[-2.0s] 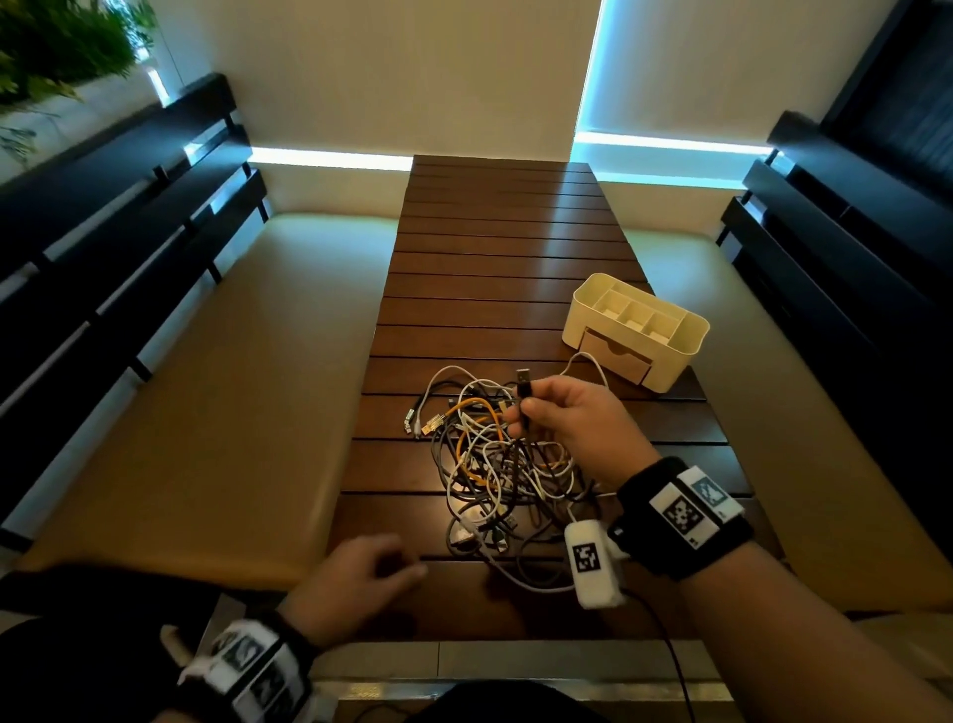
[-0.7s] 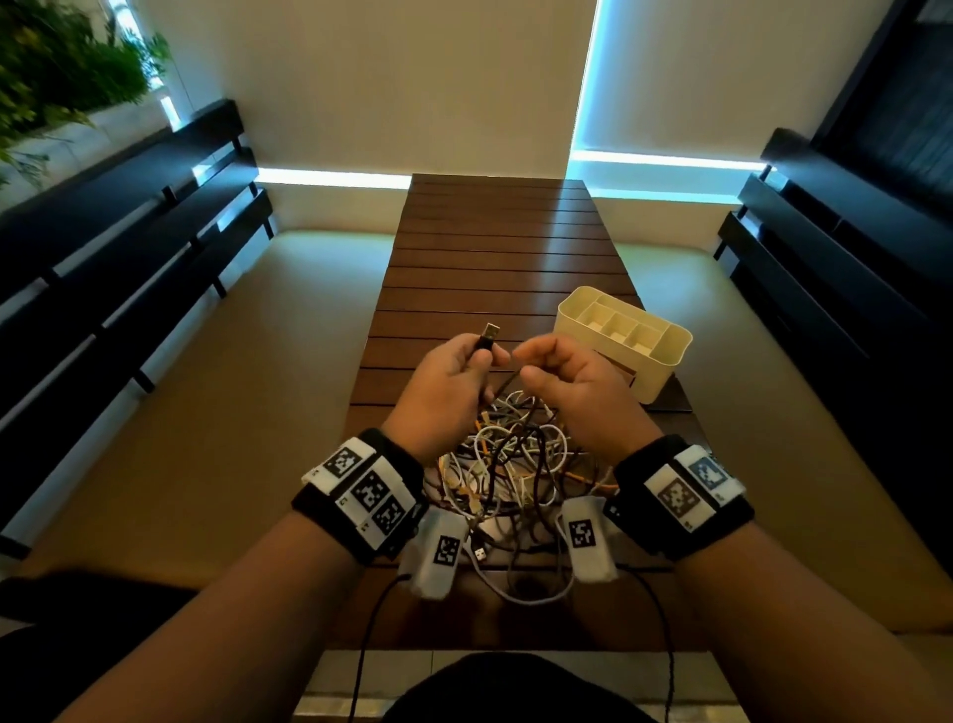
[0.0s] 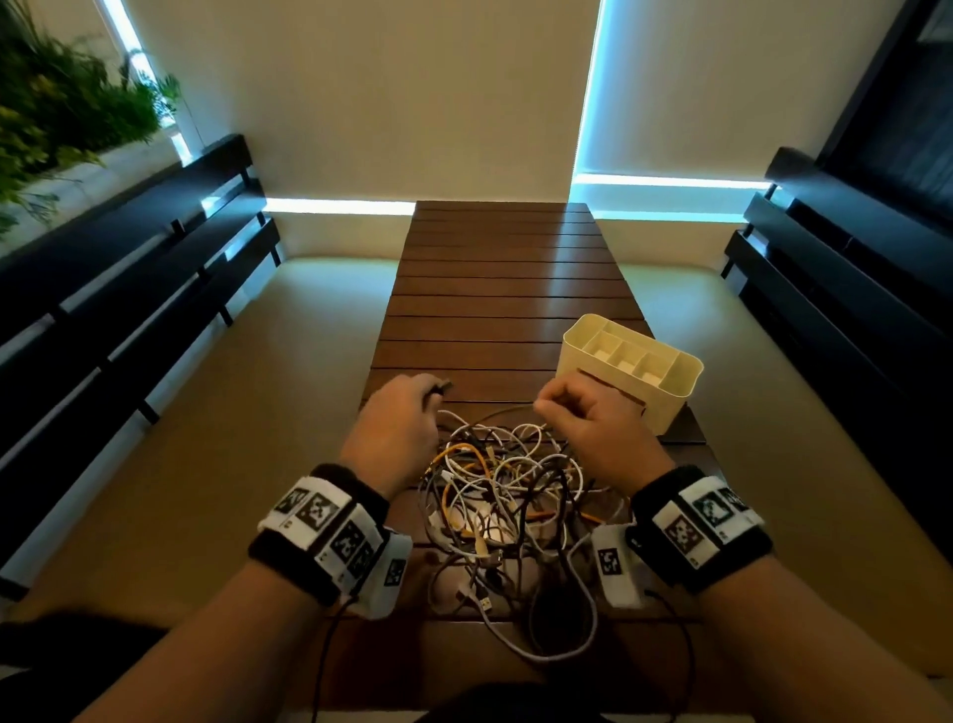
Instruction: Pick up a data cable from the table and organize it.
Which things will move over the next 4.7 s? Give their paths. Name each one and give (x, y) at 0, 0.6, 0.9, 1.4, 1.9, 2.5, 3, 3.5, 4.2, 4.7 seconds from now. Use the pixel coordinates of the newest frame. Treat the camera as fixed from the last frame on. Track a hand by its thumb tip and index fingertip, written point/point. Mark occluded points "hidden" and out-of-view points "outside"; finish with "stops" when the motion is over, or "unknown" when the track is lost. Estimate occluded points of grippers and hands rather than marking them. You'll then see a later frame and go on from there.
black USB cable: (499, 411) (477, 350) (498, 410) (484, 333) (479, 418) (484, 344) (468, 365) (483, 327) (473, 337) (450, 377)
tangled pile of cables: (503, 499) (503, 499) (503, 499) (503, 499) (503, 499) (490, 512) (491, 487) (491, 488) (484, 493) (498, 486)
left hand: (436, 393)/(448, 391) (439, 311)/(459, 334) (423, 398)/(430, 406) (449, 283)/(463, 318) (429, 370)/(439, 372) (435, 313)/(449, 344) (473, 352)/(485, 372) (433, 333)/(443, 363) (443, 285)/(459, 323) (417, 352)/(425, 348)
right hand: (537, 399)/(535, 408) (510, 407)/(498, 428) (526, 397)/(525, 401) (507, 396)/(493, 417) (507, 400)/(502, 406) (512, 408)/(501, 431) (484, 354)/(482, 354) (521, 374)/(507, 391) (478, 386)/(472, 403) (489, 378)/(484, 375)

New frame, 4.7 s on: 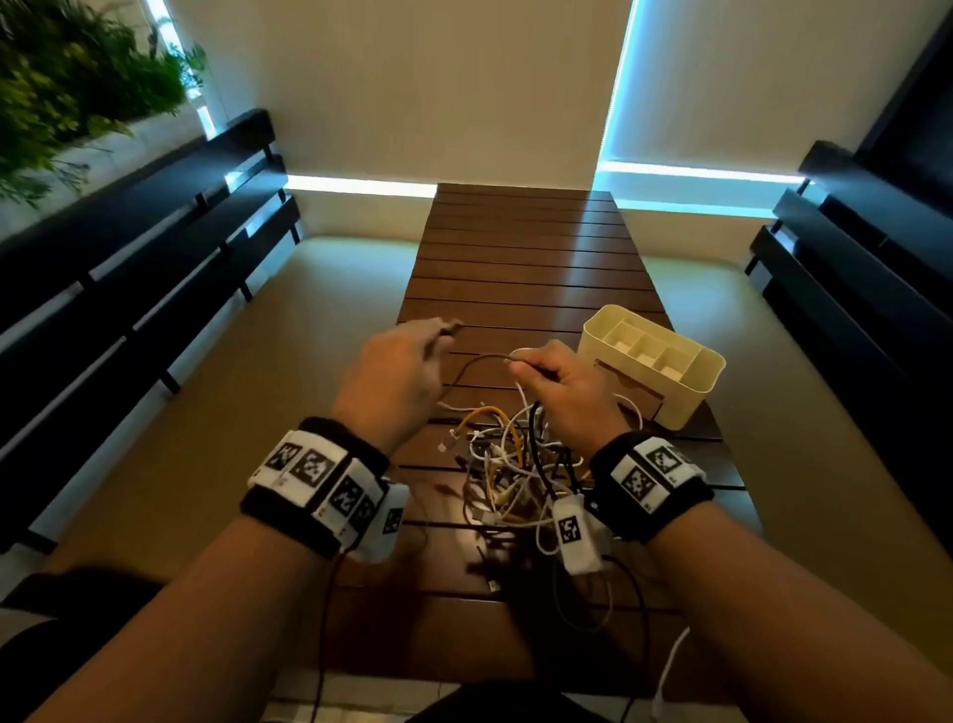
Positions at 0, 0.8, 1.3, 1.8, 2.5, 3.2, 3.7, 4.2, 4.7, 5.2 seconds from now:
black USB cable: (474, 361) (478, 327) (489, 338) (488, 340) (534, 428) (417, 546) (410, 537) (355, 554) (372, 544) (412, 513)
white USB cable: hidden hidden hidden hidden hidden hidden (434, 565) (433, 603) (436, 597) (468, 434)
tangled pile of cables: (518, 470) (505, 475) (495, 485) (524, 501) stops
left hand: (443, 334)/(451, 331) (431, 339)/(437, 367) (461, 307)/(475, 338) (451, 328)/(464, 360) (536, 415)/(544, 451) (463, 414)/(482, 445) (429, 421)/(460, 446) (359, 474)/(388, 479) (383, 462)/(411, 469) (422, 421)/(442, 425)
right hand: (512, 363)/(507, 360) (525, 334)/(519, 345) (514, 379)/(508, 375) (519, 396)/(524, 366) (551, 445)/(556, 427) (531, 630)/(531, 646) (470, 529)/(463, 523) (455, 573)/(452, 552) (447, 610)/(455, 593) (478, 438)/(468, 444)

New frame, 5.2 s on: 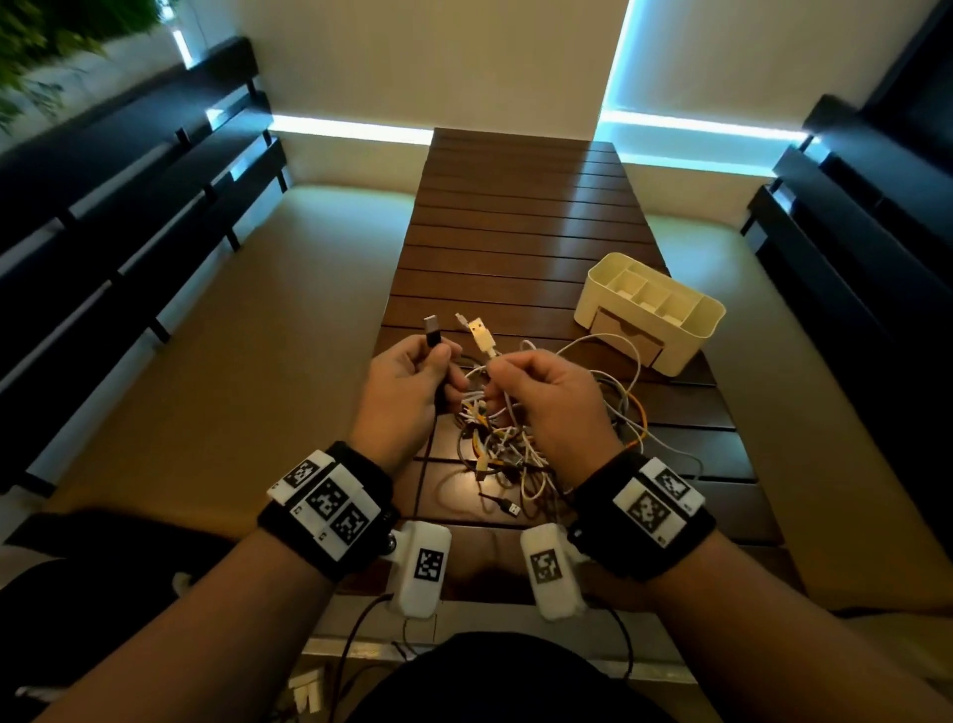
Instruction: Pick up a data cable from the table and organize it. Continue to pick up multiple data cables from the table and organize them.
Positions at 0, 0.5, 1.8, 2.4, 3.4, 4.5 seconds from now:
black USB cable: (432, 435) (498, 310) (491, 394) (497, 314) (490, 340) (512, 339)
white USB cable: (491, 355) (530, 353) (549, 357) (544, 312) (528, 334) (547, 345)
left hand: (442, 348)/(461, 352) (501, 318)/(532, 318) (483, 258)/(512, 285) (532, 325)/(526, 341) (530, 354)/(529, 366) (540, 346)/(543, 368)
right hand: (498, 362)/(488, 368) (532, 336)/(517, 351) (566, 340)/(563, 351) (557, 330)/(554, 333) (542, 326)/(544, 333) (539, 345)/(539, 355)

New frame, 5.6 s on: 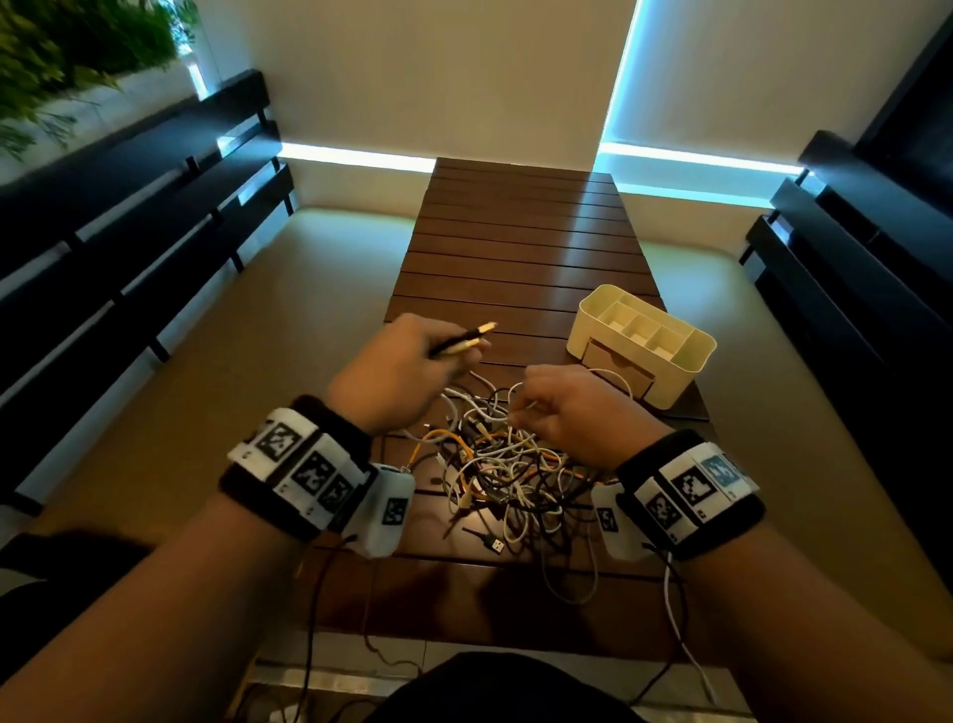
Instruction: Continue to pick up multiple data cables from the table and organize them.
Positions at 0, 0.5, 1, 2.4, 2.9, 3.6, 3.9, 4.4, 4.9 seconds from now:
black USB cable: (454, 343) (439, 301) (477, 365) (465, 279) (402, 311) (521, 344) (513, 335) (471, 447) (503, 441)
white USB cable: (484, 382) (499, 344) (507, 376) (493, 346) (461, 329) (551, 398) (576, 563) (546, 643) (511, 462)
left hand: (480, 354)/(493, 353) (464, 320)/(473, 353) (502, 375)/(503, 402) (494, 291)/(493, 331) (421, 313)/(433, 331) (542, 358)/(548, 380) (529, 344)/(540, 366) (521, 330)/(535, 356) (517, 359)/(562, 362)
right hand: (509, 415)/(508, 419) (539, 375)/(534, 390) (511, 375)/(509, 383) (515, 363)/(504, 391) (554, 322)/(542, 331) (567, 402)/(554, 413) (559, 472)/(553, 475) (584, 554)/(597, 566) (505, 487)/(483, 485)

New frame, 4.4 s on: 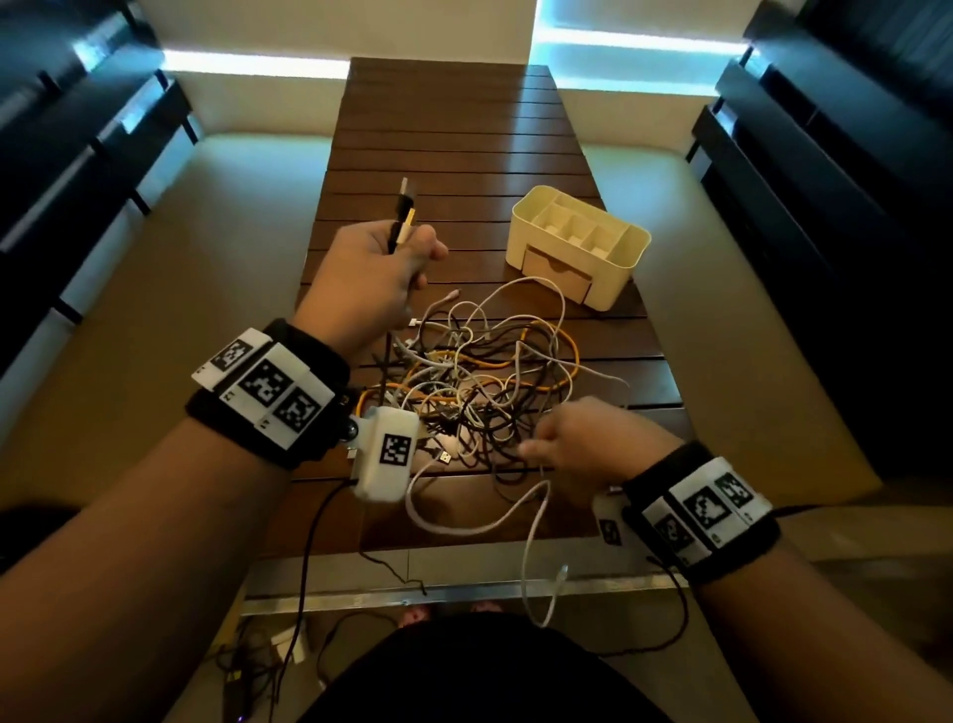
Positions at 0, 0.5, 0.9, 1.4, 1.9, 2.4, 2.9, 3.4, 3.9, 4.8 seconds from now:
black USB cable: (387, 358) (413, 345) (371, 351) (361, 422) (354, 405) (375, 372) (363, 388) (315, 434) (286, 437) (251, 312)
white USB cable: (476, 529) (423, 365) (396, 379) (355, 472) (356, 464) (388, 473) (380, 507) (319, 470) (305, 456) (275, 443)
orange USB cable: (499, 362) (499, 362) (499, 362) (499, 362) (499, 362) (499, 362) (499, 362) (499, 362) (311, 370) (386, 358)
left hand: (424, 226)/(442, 254) (415, 254)/(466, 255) (378, 289)/(411, 294) (361, 325)/(391, 335) (355, 305)/(379, 321) (382, 274)/(409, 291) (368, 294)/(394, 308) (334, 340)/(353, 360) (303, 334)/(324, 355) (262, 318)/(293, 337)
right hand: (516, 448)/(531, 458) (422, 391)/(399, 392) (425, 400)/(414, 387) (433, 454)/(431, 435) (434, 420)/(432, 410) (452, 326)/(438, 310) (469, 426)/(461, 419) (445, 420)/(452, 417) (394, 395)/(400, 398) (356, 388)/(339, 382)

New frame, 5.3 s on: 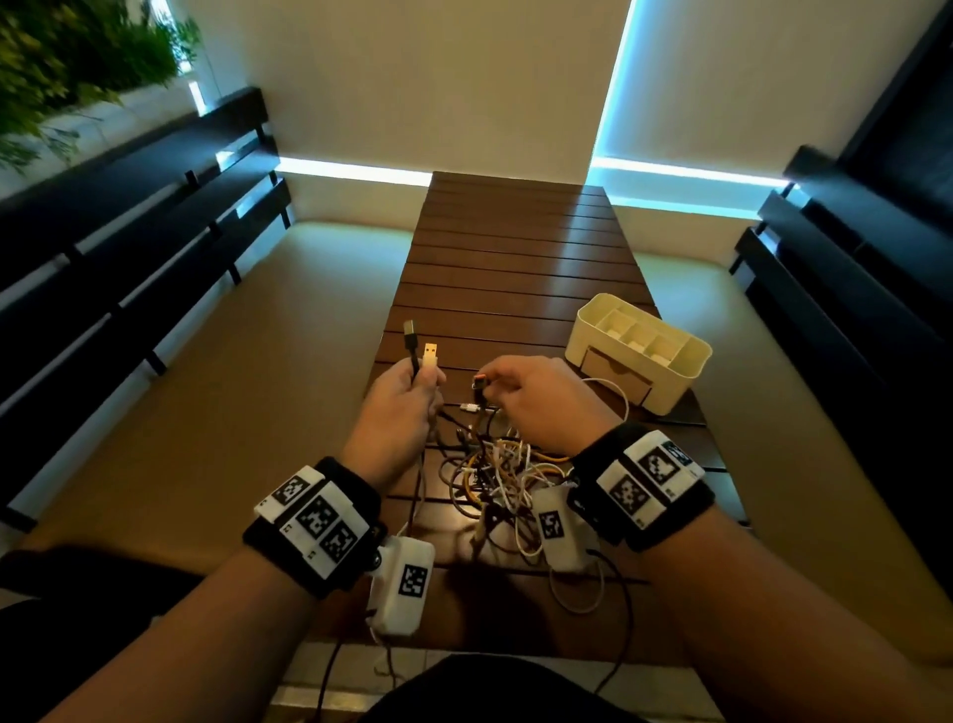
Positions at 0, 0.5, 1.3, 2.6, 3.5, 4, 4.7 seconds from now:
black USB cable: (412, 355) (447, 344) (478, 311) (479, 359) (446, 370) (424, 342) (472, 360)
white USB cable: (421, 484) (463, 353) (498, 323) (426, 477) (359, 629) (374, 465) (409, 483)
orange USB cable: (479, 425) (531, 411) (605, 364) (586, 410) (509, 408) (519, 357) (574, 367)
left hand: (431, 361)/(449, 383) (468, 354)/(485, 376) (496, 322)/(521, 353) (515, 379)/(505, 393) (472, 378)/(469, 391) (455, 348)/(450, 374) (503, 369)/(499, 392)
right hand: (488, 382)/(468, 380) (499, 363)/(489, 359) (513, 403)/(507, 391) (535, 396)/(534, 408) (504, 423)/(505, 428) (538, 395)/(527, 409) (530, 381)/(525, 390)

